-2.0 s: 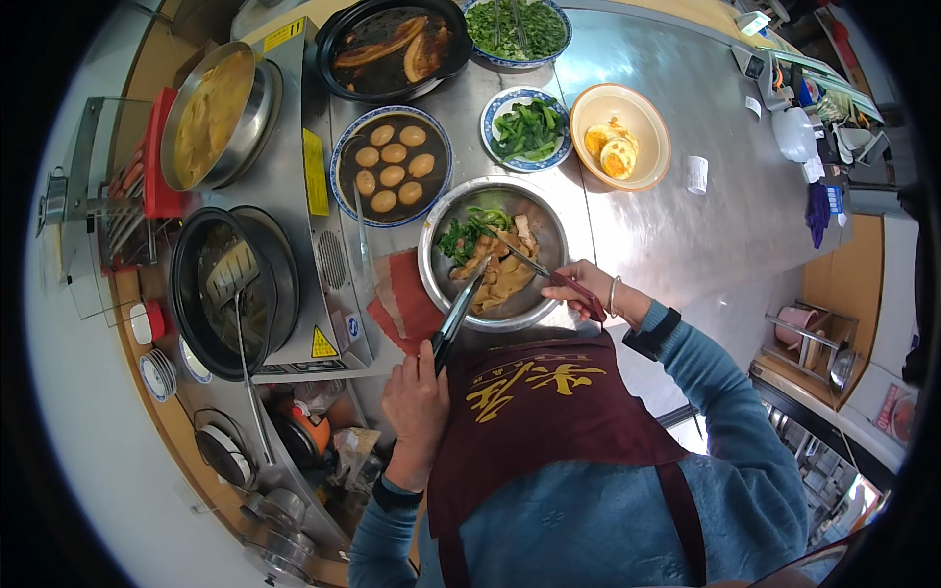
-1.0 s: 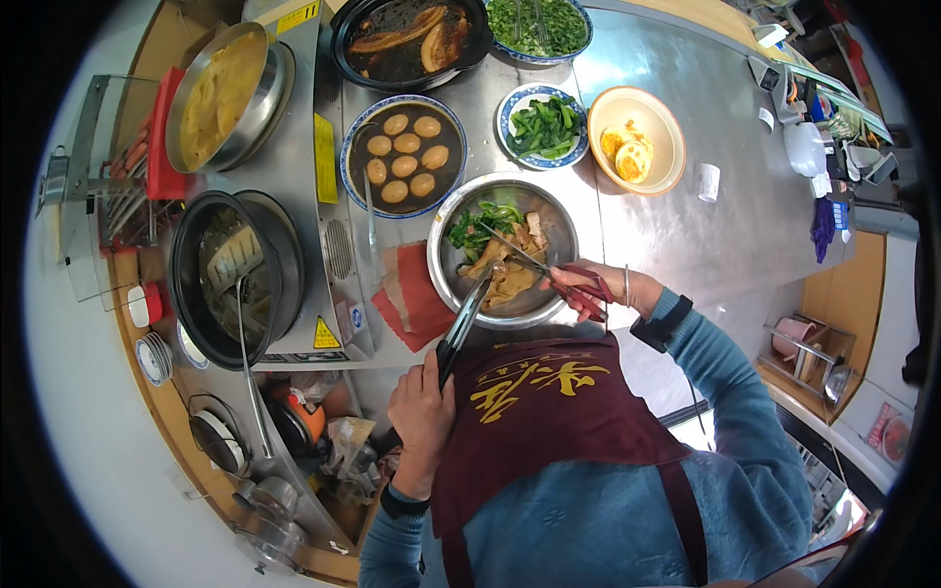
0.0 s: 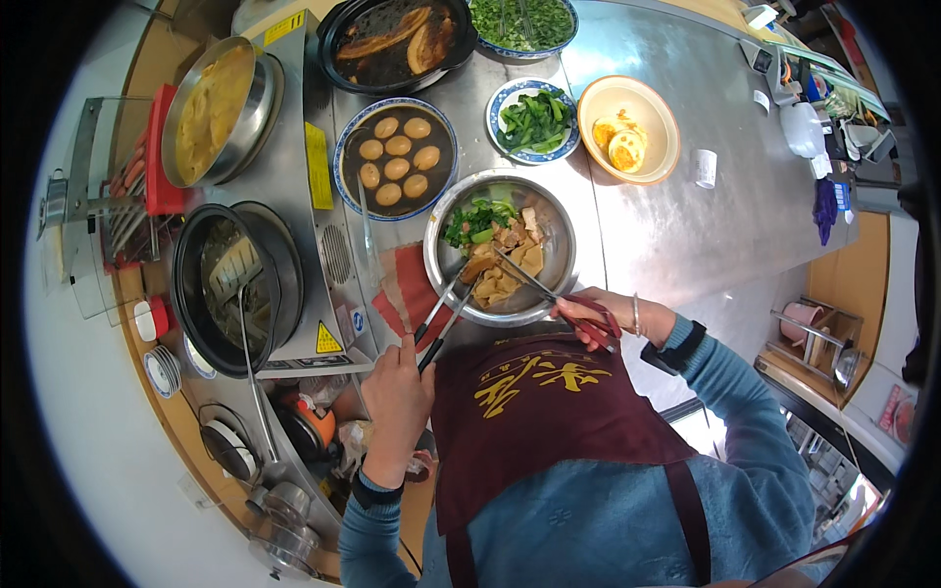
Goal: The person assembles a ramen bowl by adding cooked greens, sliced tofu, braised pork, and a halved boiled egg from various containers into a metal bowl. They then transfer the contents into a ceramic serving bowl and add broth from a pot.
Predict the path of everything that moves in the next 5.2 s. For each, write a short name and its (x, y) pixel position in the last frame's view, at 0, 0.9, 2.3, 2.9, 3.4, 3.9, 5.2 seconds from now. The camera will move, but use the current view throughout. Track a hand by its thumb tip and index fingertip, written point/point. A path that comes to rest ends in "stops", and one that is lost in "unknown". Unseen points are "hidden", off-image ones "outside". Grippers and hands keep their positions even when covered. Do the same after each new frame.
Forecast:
metal tongs with black grips: (440, 322) (424, 331) (436, 332) (434, 305) (438, 243) (442, 240) (438, 279)
tan tofu skin sheets: (501, 278) (501, 278) (507, 273) (527, 268) stops
left hand: (428, 370)/(408, 336) (419, 375)/(395, 343) (418, 385)/(402, 347) (420, 344)/(402, 319) (416, 277)/(413, 251) (409, 262)/(411, 231) (416, 321)/(403, 285)
right hand: (557, 299)/(554, 320) (566, 301)/(560, 324) (538, 312)/(542, 326) (572, 294)/(559, 318) (567, 278)/(546, 315) (571, 281)/(544, 319) (555, 284)/(547, 311)

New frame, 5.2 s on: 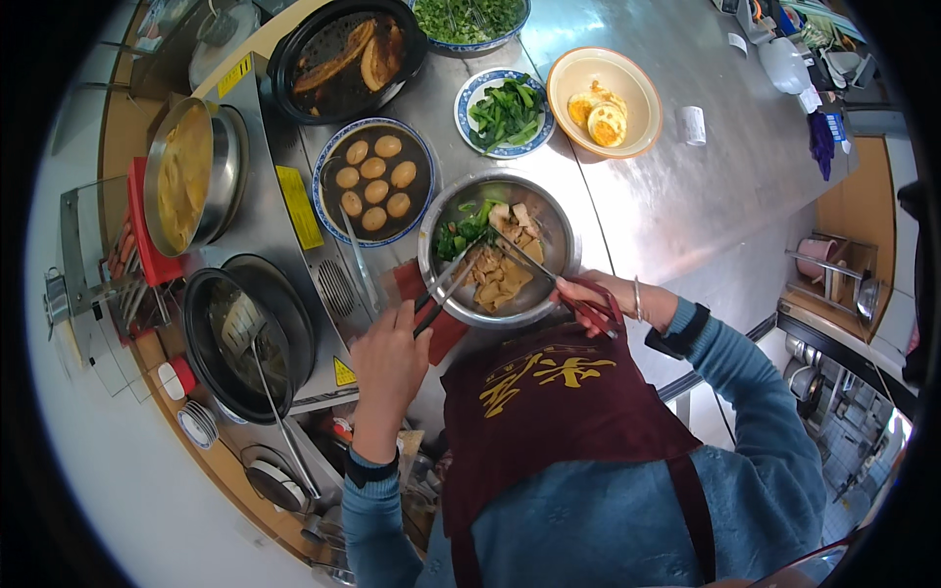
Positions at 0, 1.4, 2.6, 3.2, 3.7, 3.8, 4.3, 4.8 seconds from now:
metal tongs with black grips: (438, 295) (465, 344) (428, 336) (425, 315) (424, 315) (420, 321) (422, 326) (451, 345)
red-handled kitchen scissors: (559, 281) (598, 284) (549, 289) (523, 295) (521, 292) (520, 290) (518, 286) (576, 279)
left hand: (425, 340)/(405, 308) (467, 388)/(429, 370) (423, 388)/(398, 356) (419, 364)/(397, 338) (421, 366)/(392, 331) (419, 371)/(388, 335) (424, 380)/(388, 344) (448, 394)/(414, 361)
right hand: (557, 278)/(555, 304) (598, 295)/(599, 305) (549, 292)/(550, 313) (522, 292)/(527, 319) (516, 273)/(518, 313) (513, 272)/(517, 312) (496, 297)/(520, 310) (580, 285)/(574, 308)

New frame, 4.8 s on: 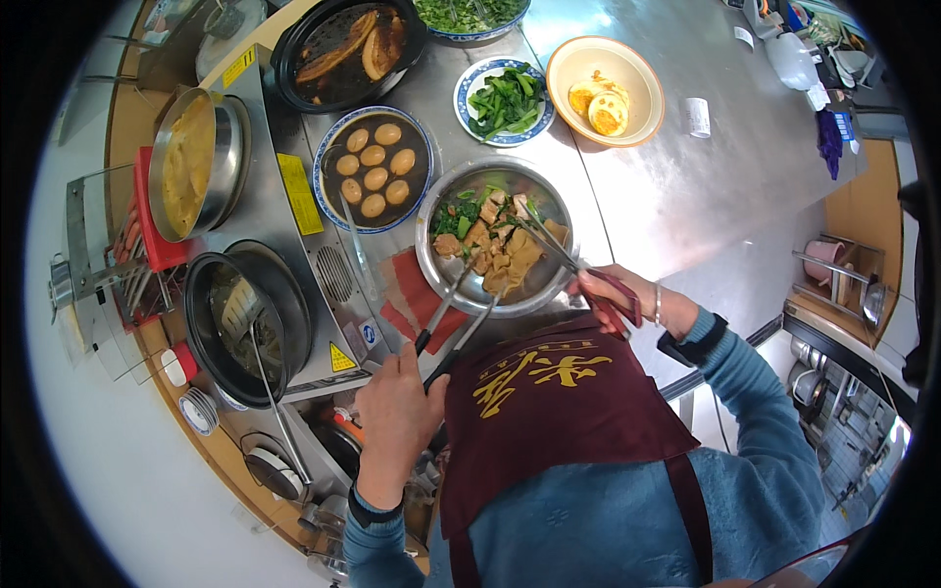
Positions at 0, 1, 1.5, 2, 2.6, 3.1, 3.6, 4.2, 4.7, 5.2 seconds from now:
metal tongs with black grips: (445, 332) (461, 312) (458, 334) (446, 341) (448, 316) (466, 320) (440, 318) (454, 317) (471, 328) (425, 292)
red-handled kitchen scissors: (575, 269) (574, 281) (568, 280) (579, 290) (572, 268) (553, 263) (573, 269) (555, 272) (571, 288) (581, 283)
tan tofu skin sheets: (512, 266) (515, 256) (506, 260) (500, 258) (497, 248) (499, 248) (487, 246) (498, 251) (503, 256) (498, 247)
left hand: (441, 381)/(408, 347) (448, 358)/(427, 326) (445, 378)/(427, 347) (436, 388)/(416, 357) (436, 375)/(415, 343) (451, 371)/(434, 339) (439, 365)/(410, 338) (441, 371)/(423, 337) (442, 390)/(425, 355) (418, 339)/(391, 312)
right hand: (578, 274)/(573, 298) (562, 296)/(577, 302) (557, 297)/(568, 301) (582, 287)/(576, 311) (573, 278)/(572, 297) (549, 273)/(559, 291) (569, 279)/(574, 295) (544, 288)/(558, 298) (572, 291)/(572, 310) (579, 296)/(593, 312)

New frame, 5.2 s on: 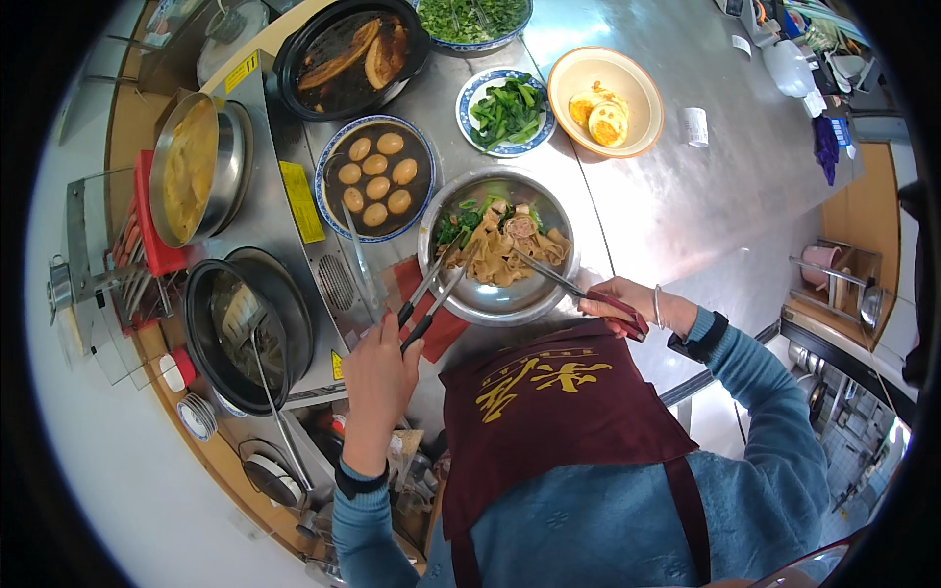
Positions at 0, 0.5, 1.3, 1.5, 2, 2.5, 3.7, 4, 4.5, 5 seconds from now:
metal tongs with black grips: (426, 301) (428, 315) (426, 293) (444, 280) (446, 301) (469, 274) (436, 326) (423, 306) (502, 282) (460, 306)
red-handled kitchen scissors: (581, 293) (575, 294) (578, 291) (573, 284) (554, 272) (592, 288) (585, 269) (579, 289) (615, 302) (565, 281)
left hand: (419, 348)/(393, 320) (416, 360)/(401, 330) (424, 337)/(398, 306) (431, 324)/(413, 305) (433, 356)/(409, 315) (455, 321)/(438, 282) (429, 373)/(399, 334) (411, 351)/(390, 315) (478, 329)/(474, 294) (448, 357)/(434, 339)
right hand: (579, 305)/(593, 321) (575, 302)/(576, 318) (578, 299)/(578, 315) (574, 291)/(574, 310) (545, 285)/(559, 300) (591, 291)/(586, 312) (579, 285)/(589, 295) (581, 297)/(581, 314) (618, 298)/(608, 328) (575, 274)/(552, 306)

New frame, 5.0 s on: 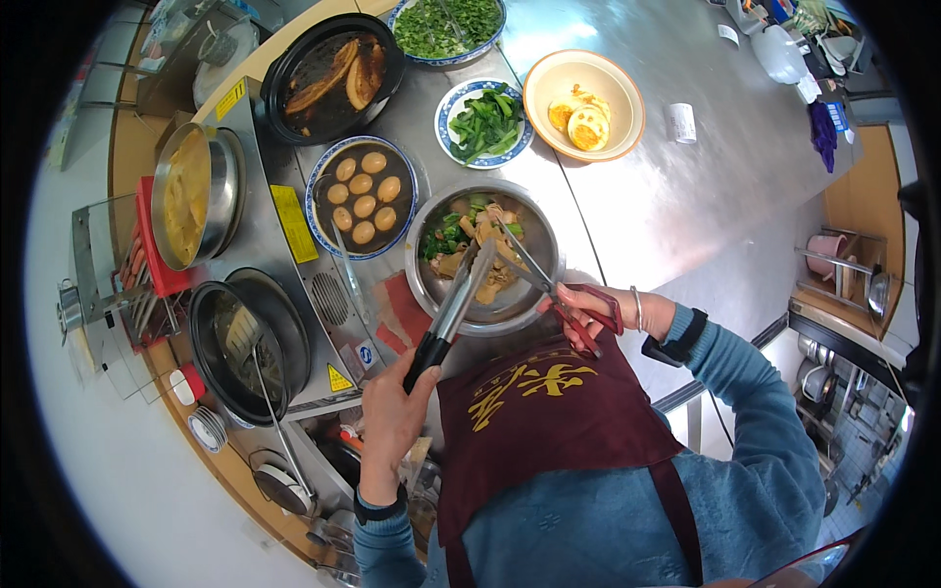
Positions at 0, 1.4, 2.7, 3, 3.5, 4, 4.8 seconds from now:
metal tongs with black grips: (445, 319) (441, 347) (432, 300) (434, 309) (173, 271) (186, 238) (193, 208)
red-handled kitchen scissors: (551, 290) (532, 302) (576, 283) (584, 276) (566, 282) (567, 285) (566, 276)
left hand: (434, 368)/(421, 351) (423, 402)/(407, 367) (447, 340)/(415, 310) (441, 347)/(415, 325) (188, 304)/(173, 302) (192, 267)/(187, 270) (194, 232)/(193, 244)
right hand: (559, 283)/(541, 314) (527, 311)/(551, 330) (571, 298)/(587, 310) (587, 288)/(592, 303) (564, 289)/(569, 305) (563, 294)/(570, 309) (562, 285)/(566, 298)

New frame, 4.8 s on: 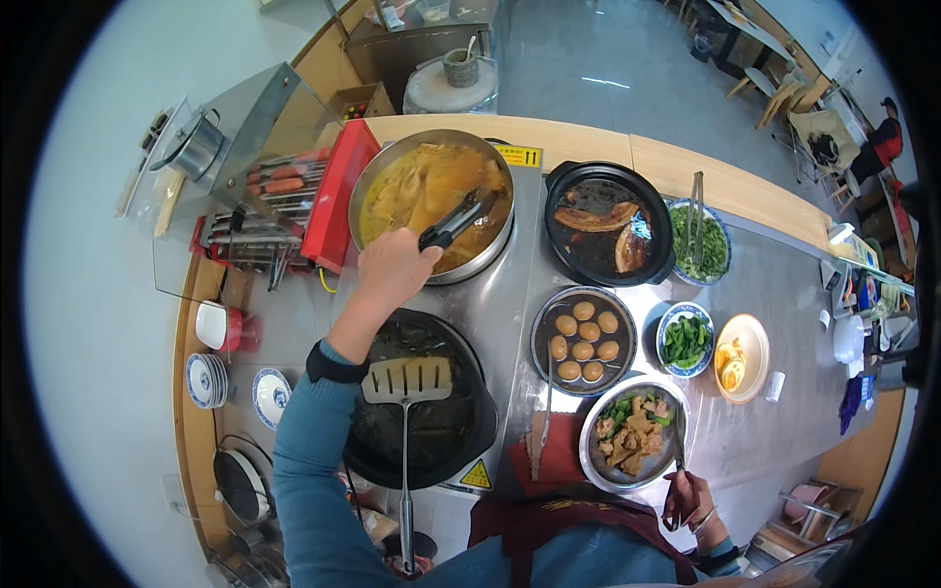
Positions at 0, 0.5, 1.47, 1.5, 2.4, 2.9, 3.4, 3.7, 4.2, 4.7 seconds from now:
metal tongs with black grips: (448, 226) (437, 219) (408, 204) (410, 205) (381, 243) (358, 250) (412, 212) (383, 224) (577, 449) (583, 477)
red-handled kitchen scissors: (679, 466) (677, 462) (682, 461) (682, 461) (688, 457) (687, 453) (681, 469) (671, 479) (654, 489) (670, 468)
rolled tofu skin stick: hidden (479, 168) (451, 180) (453, 179) (458, 187) stops
left hand: (435, 250)/(412, 254) (421, 245)/(396, 255) (380, 235)/(371, 256) (390, 231)/(377, 252) (341, 250)/(352, 225) (322, 264)/(330, 228) (390, 229)/(365, 228) (356, 258)/(335, 244) (559, 488)/(538, 466) (570, 512)/(549, 495)
right hand: (680, 471)/(665, 480) (677, 469)/(663, 477) (683, 465)/(667, 474) (682, 465)/(666, 474) (689, 461)/(673, 472) (692, 458)/(674, 469) (680, 471)/(664, 484) (668, 487)/(655, 491) (646, 495)/(642, 493) (660, 491)/(662, 474)

